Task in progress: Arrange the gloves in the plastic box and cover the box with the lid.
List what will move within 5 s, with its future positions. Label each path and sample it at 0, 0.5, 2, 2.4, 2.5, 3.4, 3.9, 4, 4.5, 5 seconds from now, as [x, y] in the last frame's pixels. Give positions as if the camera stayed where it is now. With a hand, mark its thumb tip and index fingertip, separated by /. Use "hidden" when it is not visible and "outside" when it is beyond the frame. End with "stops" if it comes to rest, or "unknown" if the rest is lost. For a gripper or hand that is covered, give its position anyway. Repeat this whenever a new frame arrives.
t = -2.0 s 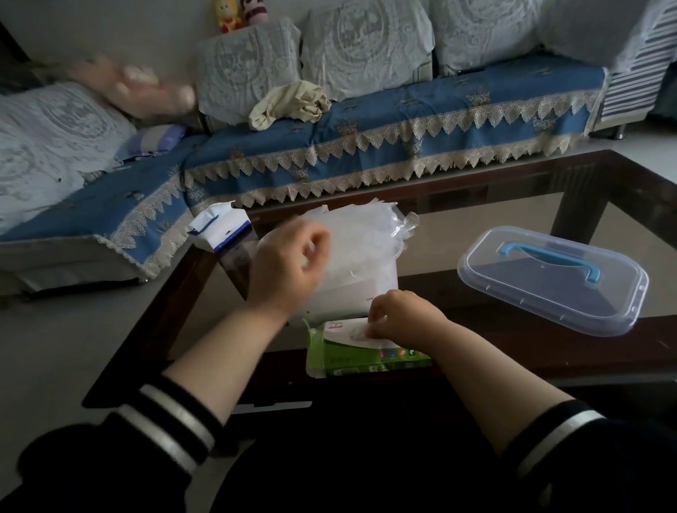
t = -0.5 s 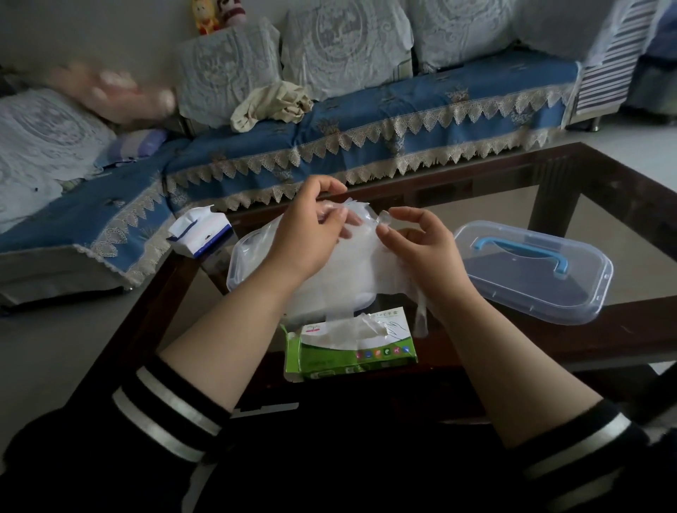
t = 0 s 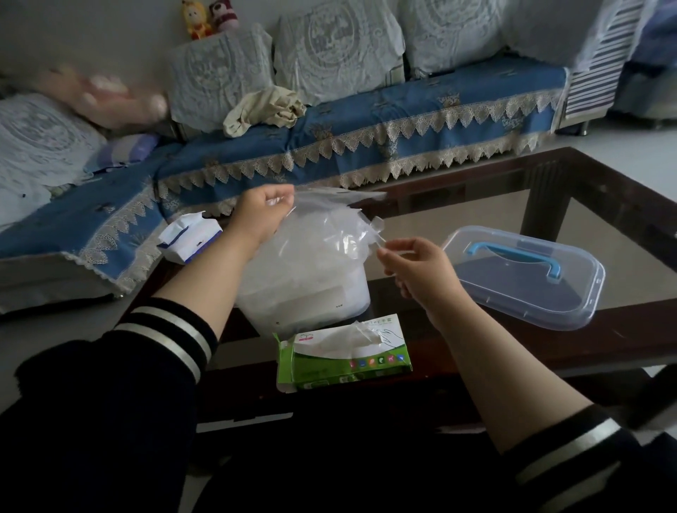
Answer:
green and white glove carton: [344, 354] [344, 354] [344, 354] [344, 354] [344, 354] [344, 354] [344, 354] [344, 354] [352, 361] [355, 362]
clear plastic glove: [317, 227] [304, 245] hidden hidden hidden hidden hidden hidden hidden hidden
clear plastic glove: [347, 338] [347, 338] [346, 282] [363, 278] [364, 278] [292, 242] [299, 261] [298, 262] hidden hidden
left hand: [292, 195]/[296, 186] [288, 242]/[271, 217] [291, 272]/[335, 283] [327, 221]/[331, 203] [324, 216]/[338, 216] [256, 205]/[272, 210] [284, 240]/[270, 241] [279, 237]/[270, 239] [350, 321]/[336, 302] [354, 355]/[350, 323]
right hand: [380, 249]/[386, 246] [327, 305]/[343, 297] [355, 243]/[356, 249] [357, 252]/[380, 243] [348, 253]/[372, 228] [393, 237]/[395, 219] [318, 308]/[341, 313] [318, 310]/[346, 311] [337, 346]/[333, 316] [331, 324]/[345, 333]

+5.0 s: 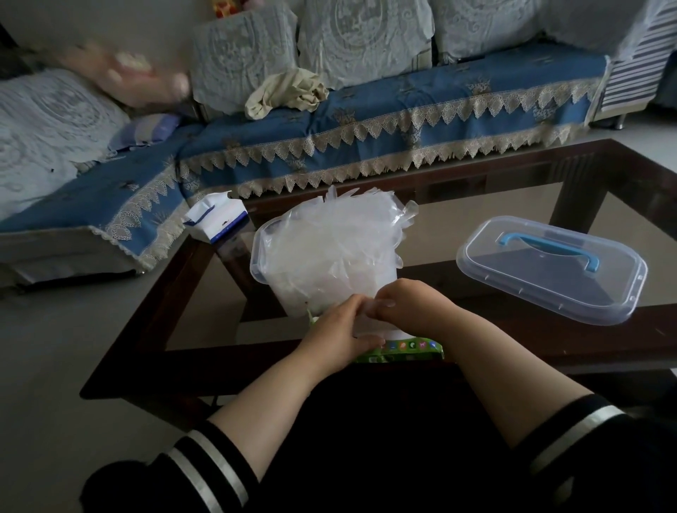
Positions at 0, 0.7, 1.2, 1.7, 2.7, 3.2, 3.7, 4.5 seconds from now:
clear plastic glove: [376, 324] [386, 307] [403, 297] [435, 319] [329, 245] [323, 266] hidden hidden
pile of clear plastic gloves: [333, 243] [333, 243] [333, 243] [333, 243] [333, 243] [321, 237] [316, 227] [322, 234]
left hand: [384, 337]/[381, 306] [387, 338]/[380, 306] [408, 326]/[400, 301] [413, 290]/[428, 282] [301, 205]/[290, 181] [286, 227]/[308, 225] [295, 222]/[293, 208] [326, 256]/[321, 220]
right hand: [363, 305]/[376, 316] [378, 274]/[387, 290] [443, 197]/[430, 218] [562, 167]/[496, 211] [330, 215]/[333, 219] [313, 248]/[350, 215] [326, 211]/[314, 177] [345, 256]/[343, 211]

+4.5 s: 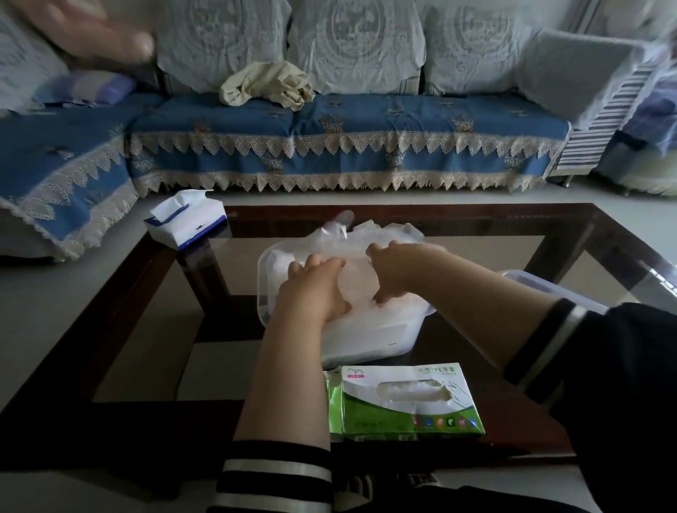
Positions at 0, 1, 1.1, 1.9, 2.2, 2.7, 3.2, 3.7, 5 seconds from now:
pile of clear plastic gloves: [354, 277] [362, 296] stops
clear plastic glove: hidden hidden hidden [413, 390] [410, 336] [444, 342] [442, 314] [467, 309] [457, 278]
left hand: [348, 299]/[342, 254] [349, 262]/[354, 270] [377, 321]/[380, 324] [391, 415]/[385, 368] [389, 397]/[389, 382] [426, 298]/[422, 296] [435, 283]/[416, 262] [452, 300]/[448, 260] [468, 213]/[435, 223]
right hand: [372, 302]/[368, 245] [401, 284]/[409, 286] [395, 344]/[409, 346] [395, 361]/[397, 364] [462, 285]/[454, 295] [455, 284]/[445, 286] [483, 276]/[463, 283] [515, 273]/[489, 279] [505, 259]/[485, 273]

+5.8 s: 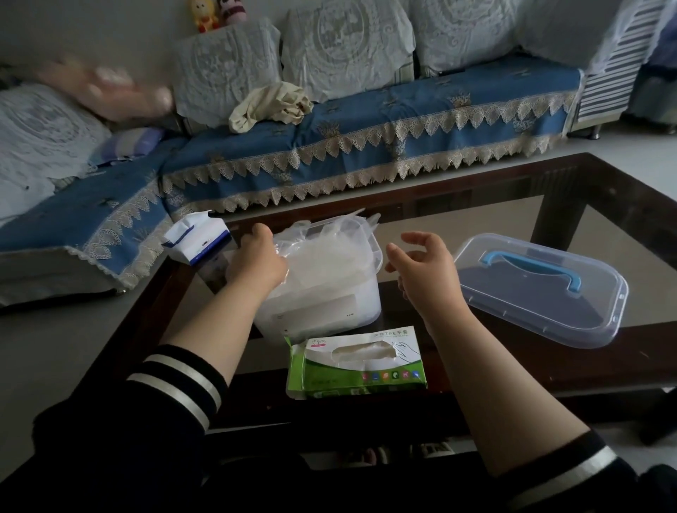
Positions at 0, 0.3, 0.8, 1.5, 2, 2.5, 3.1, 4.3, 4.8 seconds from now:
green and white glove carton: [357, 363] [357, 363] [357, 363] [357, 363] [364, 377] [354, 365] stops
clear plastic glove: hidden hidden hidden hidden [349, 347] [347, 308] [322, 309] [315, 245] [318, 248]
left hand: [279, 258]/[267, 237] [268, 238]/[274, 228] [321, 273]/[319, 281] [306, 255]/[319, 245] [366, 384]/[356, 331] [353, 371]/[347, 330] [262, 270]/[323, 299] [259, 245]/[259, 234] [253, 248]/[259, 236]
right hand: [390, 242]/[402, 232] [365, 269]/[372, 272] [354, 308]/[363, 311] [351, 356]/[351, 339] [350, 346]/[352, 346] [383, 264]/[377, 264] [365, 290]/[355, 252] [370, 261]/[381, 242] [342, 305]/[360, 307]

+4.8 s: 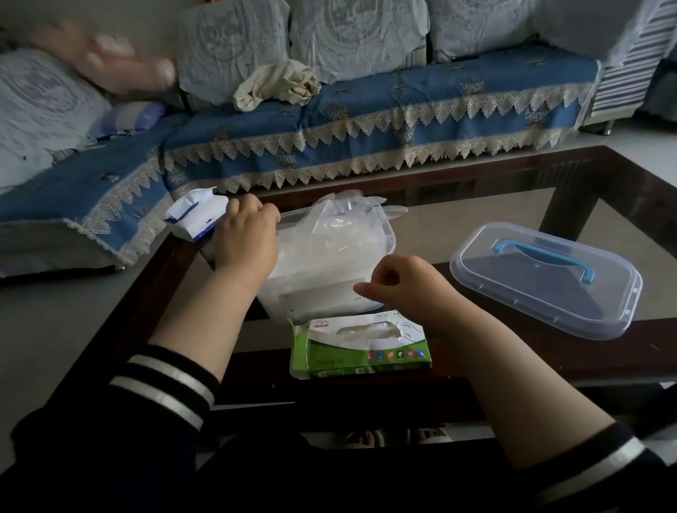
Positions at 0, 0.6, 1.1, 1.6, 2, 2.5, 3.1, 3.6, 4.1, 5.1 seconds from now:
clear plastic glove: hidden [359, 326] [366, 301] [364, 290] [368, 301] [342, 227] [339, 230] [350, 219] [352, 229] hidden
left hand: [263, 225]/[269, 213] [361, 364]/[357, 309] [358, 359]/[347, 312] [285, 238]/[364, 278] [378, 266]/[369, 266] [291, 195]/[302, 195] [317, 235]/[289, 227] [365, 246]/[355, 231] [339, 244]/[342, 228] [368, 352]/[362, 316]
right hand: [355, 285]/[373, 288] [359, 332]/[363, 327] [377, 252]/[375, 261] [388, 247]/[396, 258] [371, 284]/[376, 250] [437, 222]/[467, 202] [376, 244]/[391, 225] [365, 252]/[379, 232] [362, 272]/[378, 281] [362, 297]/[361, 301]

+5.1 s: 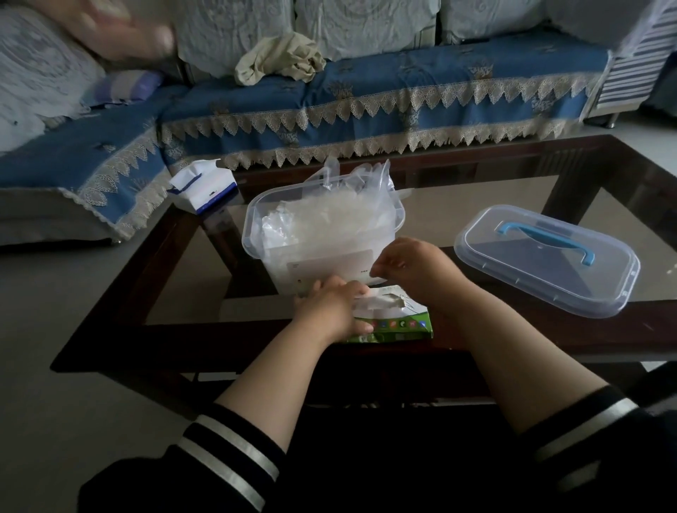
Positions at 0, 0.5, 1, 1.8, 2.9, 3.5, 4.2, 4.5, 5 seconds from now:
bunch of clear plastic gloves: [379, 296] [373, 298] [377, 295] [376, 284] [384, 275] [379, 267] [389, 223] [387, 224] [384, 217]
left hand: [373, 323]/[367, 289] [374, 318]/[363, 280] [372, 325]/[361, 286] [381, 319]/[366, 287] [386, 312]/[373, 291] [392, 320]/[370, 302] [392, 165]/[376, 151] [387, 164]/[391, 163] [388, 155]/[380, 156]
right hand: [370, 268]/[369, 273] [365, 281]/[369, 284] [380, 259]/[386, 275] [372, 240]/[370, 251] [389, 283]/[397, 270] [393, 228]/[396, 242] [416, 177]/[428, 185] [389, 193]/[415, 160] [382, 201]/[391, 186]

